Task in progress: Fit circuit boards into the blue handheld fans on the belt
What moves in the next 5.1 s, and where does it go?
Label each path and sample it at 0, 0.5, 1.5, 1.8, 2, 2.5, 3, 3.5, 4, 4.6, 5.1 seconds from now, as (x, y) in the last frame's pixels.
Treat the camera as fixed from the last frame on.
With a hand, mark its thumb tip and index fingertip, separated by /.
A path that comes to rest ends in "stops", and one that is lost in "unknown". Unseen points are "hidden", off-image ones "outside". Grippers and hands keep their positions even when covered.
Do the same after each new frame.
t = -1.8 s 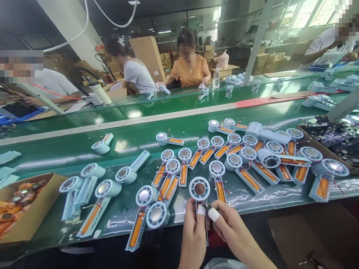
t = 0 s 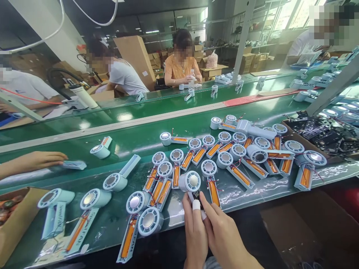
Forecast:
light blue handheld fan: (194, 193) (191, 191) (188, 182) (187, 183) stops
black circuit board: (197, 200) (195, 205) (189, 195) (187, 195) (185, 196) (180, 198) stops
black circuit board: hidden hidden hidden hidden hidden (260, 154) (197, 200) (198, 201) (197, 198) (201, 201) (205, 200)
right hand: (208, 218)/(198, 193) (204, 231)/(195, 197) (210, 196)/(210, 175) (299, 135)/(302, 133) (322, 123)/(323, 120) (263, 154)/(259, 152) (218, 183)/(207, 187) (211, 196)/(205, 196) (212, 198)/(204, 200) (212, 200)/(205, 203) (211, 198)/(205, 204)

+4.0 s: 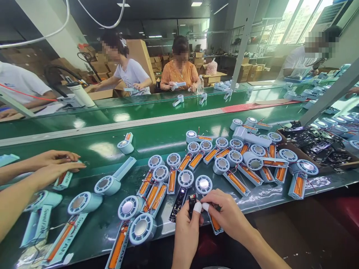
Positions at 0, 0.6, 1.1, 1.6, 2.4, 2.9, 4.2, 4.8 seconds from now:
black circuit board: (192, 205) (197, 208) (201, 207) (200, 207) (191, 210) (189, 213) (192, 205) (192, 214)
left hand: (200, 201)/(202, 207) (199, 212)/(202, 223) (200, 213)/(201, 227) (196, 212)/(200, 223) (191, 213)/(193, 203) (189, 217)/(196, 203) (196, 209)/(202, 216) (191, 217)/(191, 202)
right hand: (208, 205)/(200, 206) (208, 206)/(201, 210) (207, 205)/(201, 211) (206, 205)/(200, 208) (221, 193)/(216, 192) (221, 217)/(205, 222) (205, 210)/(195, 213) (202, 203)/(198, 206)

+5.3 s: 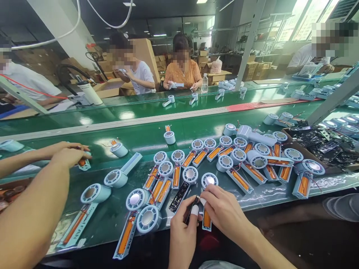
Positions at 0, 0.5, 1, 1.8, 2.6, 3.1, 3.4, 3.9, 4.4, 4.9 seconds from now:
light blue handheld fan: (209, 193) (209, 193) (210, 192) (208, 193) (209, 192) (209, 191) (209, 191) (208, 192) (208, 194) (209, 201)
black circuit board: (192, 208) (192, 210) (193, 209) (194, 205) (197, 202) (198, 200) (198, 199) (199, 197) (220, 220) (230, 220)
left hand: (195, 208)/(196, 198) (197, 209)/(199, 199) (198, 208)/(200, 200) (189, 216)/(205, 198) (195, 207)/(200, 195) (195, 209)/(203, 193) (193, 208)/(205, 195) (196, 202)/(202, 193) (200, 205)/(202, 199) (217, 206)/(215, 197)
right hand: (207, 198)/(200, 200) (207, 198)/(202, 201) (207, 198)/(202, 199) (208, 196)/(199, 194) (209, 199)/(199, 196) (209, 197)/(196, 192) (208, 196)/(197, 196) (207, 194)/(199, 192) (207, 201)/(204, 197) (221, 204)/(217, 205)

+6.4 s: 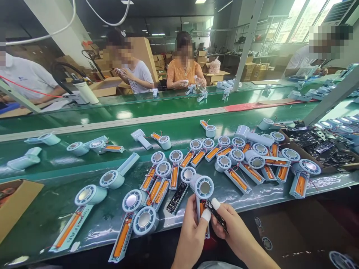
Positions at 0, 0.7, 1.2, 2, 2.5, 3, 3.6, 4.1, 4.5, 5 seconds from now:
black circuit board: (177, 197) (177, 197) (177, 197) (184, 188) (190, 199) (186, 197) stops
light blue handheld fan: (203, 200) (204, 195) (205, 194) (209, 183) stops
black circuit board: (217, 215) (215, 210) (210, 211) (212, 192) (213, 192) (213, 195) stops
left hand: (206, 209)/(199, 193) (202, 203)/(197, 191) (205, 200)/(200, 191) (193, 199)/(187, 191) (192, 205)/(189, 195) (188, 213)/(188, 196) (187, 207)/(187, 194) (187, 203)/(188, 189) stops
right hand: (212, 201)/(215, 223) (216, 215)/(209, 195) (218, 231)/(205, 194) (217, 207)/(214, 182) (216, 200)/(212, 187) (215, 202)/(212, 192) (216, 202)/(211, 192) (216, 201)/(209, 187) stops

